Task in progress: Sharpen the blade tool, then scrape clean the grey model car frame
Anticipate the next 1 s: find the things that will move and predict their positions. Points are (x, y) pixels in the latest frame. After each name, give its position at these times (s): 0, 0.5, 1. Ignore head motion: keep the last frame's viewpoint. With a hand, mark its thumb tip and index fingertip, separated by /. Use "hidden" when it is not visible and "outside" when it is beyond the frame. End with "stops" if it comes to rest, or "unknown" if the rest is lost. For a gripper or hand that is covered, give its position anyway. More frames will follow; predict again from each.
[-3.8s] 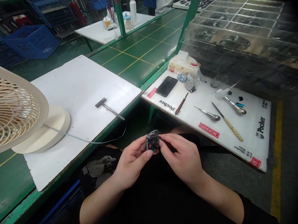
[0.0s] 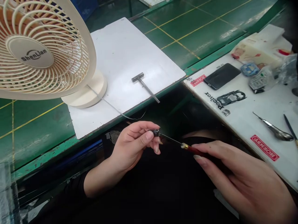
left hand: (156, 132)/(159, 128) (151, 136)/(154, 129) (151, 138)/(154, 131)

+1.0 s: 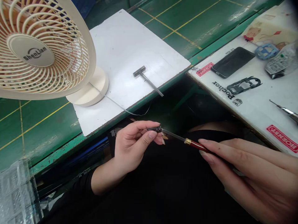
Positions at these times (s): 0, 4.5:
small dark model part: (156, 129) (162, 129)
right hand: (205, 160)/(196, 143) (202, 154)/(191, 144)

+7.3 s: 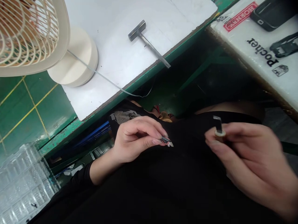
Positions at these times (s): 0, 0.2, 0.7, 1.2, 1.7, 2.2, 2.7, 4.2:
red-handled blade tool: (219, 131) (197, 128) (200, 138) (201, 148) (193, 139) (194, 138) (185, 158) (185, 157)
small dark model part: (166, 141) (171, 144) (171, 142) (170, 139) (164, 131) (165, 129) (161, 154) (159, 150)
left hand: (162, 143)/(162, 141) (166, 143)/(167, 140) (173, 150)/(168, 142) (169, 145)/(168, 144) (165, 137)/(158, 133) (164, 134)/(159, 131) (160, 161)/(157, 157) (161, 156)/(155, 154)
right hand: (200, 141)/(205, 136) (171, 151)/(176, 138) (171, 144)/(172, 142) (204, 151)/(195, 139) (200, 146)/(192, 133) (204, 147)/(193, 135) (195, 160)/(185, 158) (200, 163)/(185, 155)

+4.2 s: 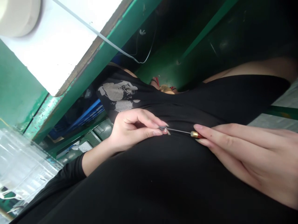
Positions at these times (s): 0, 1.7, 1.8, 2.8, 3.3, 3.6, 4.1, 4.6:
red-handled blade tool: (195, 134) hidden (189, 133) (191, 138) (205, 123) (200, 103) (188, 81) (195, 77)
small dark model part: (163, 129) (164, 127) (164, 127) (165, 140) (161, 126) (159, 116) (165, 97) (166, 94)
left hand: (167, 135)/(159, 134) (168, 130)/(156, 128) (167, 131)/(156, 129) (166, 141)/(160, 140) (160, 129)/(154, 125) (160, 117)/(152, 115) (165, 94)/(154, 99) (167, 88)/(156, 96)

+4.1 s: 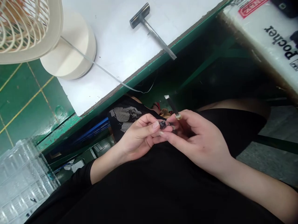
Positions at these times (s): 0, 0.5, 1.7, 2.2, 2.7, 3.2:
red-handled blade tool: (177, 115) (182, 114) (182, 109) (180, 123) (185, 120) (203, 105)
small dark model part: (162, 124) (164, 122) (169, 121) (168, 124) (170, 126) (176, 119)
left hand: (163, 123)/(155, 124) (164, 119)/(157, 123) (171, 117)/(173, 124) (169, 119)/(170, 127) (173, 122)/(170, 131) (161, 123)/(161, 113)
right hand: (161, 132)/(167, 127) (167, 127)/(169, 125) (164, 124)/(170, 122) (171, 125)/(168, 121) (170, 127)/(170, 125) (175, 120)/(180, 117)

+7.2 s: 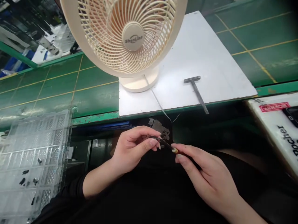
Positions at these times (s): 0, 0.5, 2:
red-handled blade tool: (174, 150) (174, 156) (179, 160)
small black plastic piece: (156, 138) (158, 147) (163, 152)
left hand: (158, 142)/(160, 135) (160, 150)/(162, 144) (169, 157)/(172, 148)
right hand: (180, 155)/(171, 146) (177, 160)/(168, 152) (179, 163)/(176, 157)

